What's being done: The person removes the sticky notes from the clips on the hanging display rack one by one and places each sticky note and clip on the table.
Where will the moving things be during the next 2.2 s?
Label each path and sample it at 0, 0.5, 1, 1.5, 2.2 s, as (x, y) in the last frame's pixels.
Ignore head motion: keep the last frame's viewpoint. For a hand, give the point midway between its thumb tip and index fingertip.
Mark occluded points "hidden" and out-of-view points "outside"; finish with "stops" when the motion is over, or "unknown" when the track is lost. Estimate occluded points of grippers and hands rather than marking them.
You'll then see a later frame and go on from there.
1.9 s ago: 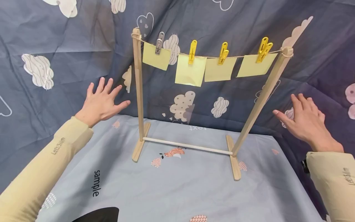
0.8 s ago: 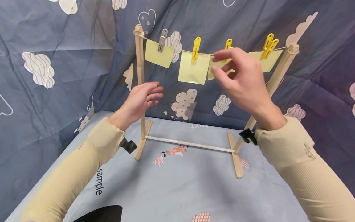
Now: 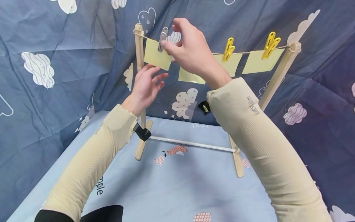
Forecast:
right hand: (173, 32) (166, 29) (162, 33) (165, 38) (166, 36)

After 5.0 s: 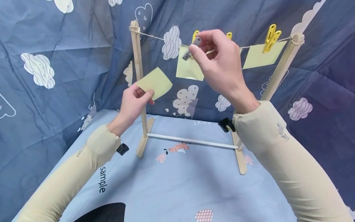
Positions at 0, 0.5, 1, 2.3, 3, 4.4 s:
yellow sticky note: (155, 84) (157, 106) (158, 127) (144, 173) (142, 172) (140, 174)
gray clothespin: (192, 49) (221, 78) (246, 121) (238, 182) (238, 190) (238, 194)
left hand: (158, 88) (157, 110) (158, 127) (152, 168) (149, 166) (148, 169)
right hand: (199, 44) (228, 73) (251, 114) (242, 181) (241, 188) (249, 164)

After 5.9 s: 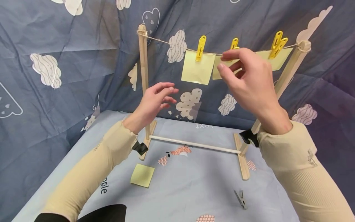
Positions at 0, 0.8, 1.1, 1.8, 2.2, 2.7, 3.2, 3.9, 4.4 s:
yellow sticky note: (198, 68) (198, 68) (196, 67) (196, 69) (196, 69) (195, 69) (195, 70) (193, 71) (191, 74)
yellow clothespin: (201, 48) (201, 49) (200, 51) (201, 51) (200, 51) (200, 51) (202, 45) (205, 37) (208, 35)
left hand: (179, 87) (201, 75) (199, 75) (198, 75) (197, 76) (198, 77) (198, 77) (195, 79) (192, 82)
right hand: (227, 61) (210, 38) (207, 36) (204, 41) (204, 45) (204, 44) (208, 35) (211, 27) (216, 24)

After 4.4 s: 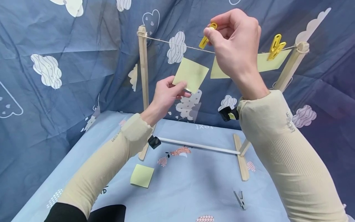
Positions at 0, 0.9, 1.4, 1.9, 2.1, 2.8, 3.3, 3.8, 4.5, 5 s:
yellow sticky note: (191, 75) (179, 106) (181, 128) (184, 149) (185, 159) (184, 185) (180, 185) (178, 185) stops
yellow clothespin: (207, 36) (243, 79) (256, 108) (263, 140) (263, 155) (272, 204) (267, 208) (264, 208) stops
left hand: (191, 83) (176, 106) (179, 125) (182, 147) (183, 157) (184, 181) (181, 180) (181, 180) (181, 173) (191, 137)
right hand: (215, 25) (251, 72) (261, 102) (262, 138) (260, 152) (268, 199) (263, 204) (261, 204) (270, 179) (277, 139)

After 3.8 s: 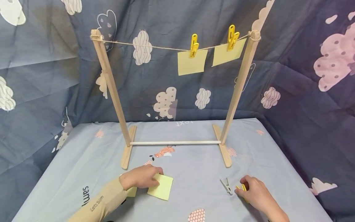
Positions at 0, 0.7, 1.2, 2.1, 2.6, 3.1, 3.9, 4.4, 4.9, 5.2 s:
yellow sticky note: (192, 62) (192, 62) (192, 62) (192, 62) (192, 62) (192, 66) (189, 67) (189, 68) (188, 69) (187, 71)
left hand: (166, 180) (165, 174) (169, 136) (177, 81) (189, 71) (194, 70) (189, 70) (189, 70) (187, 72) (185, 74)
right hand: (243, 187) (247, 163) (246, 125) (212, 52) (201, 38) (197, 36) (197, 43) (197, 44) (197, 43) (197, 39)

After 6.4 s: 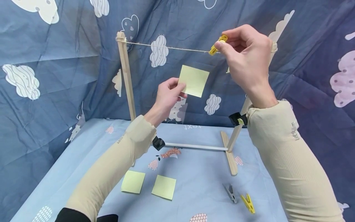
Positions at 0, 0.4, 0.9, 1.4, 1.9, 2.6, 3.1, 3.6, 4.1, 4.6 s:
yellow sticky note: (193, 81) (185, 90) (173, 112) (164, 138) (157, 169) (147, 196) (146, 200) stops
yellow clothespin: (218, 46) (227, 55) (236, 78) (236, 111) (232, 134) (215, 175) (213, 195) (212, 197) (211, 198) (215, 203)
left hand: (191, 83) (183, 90) (172, 107) (166, 131) (166, 159) (157, 187) (158, 191) stops
right hand: (225, 39) (236, 49) (244, 74) (242, 108) (235, 132) (217, 176) (214, 198) (214, 202) (214, 202) (214, 198)

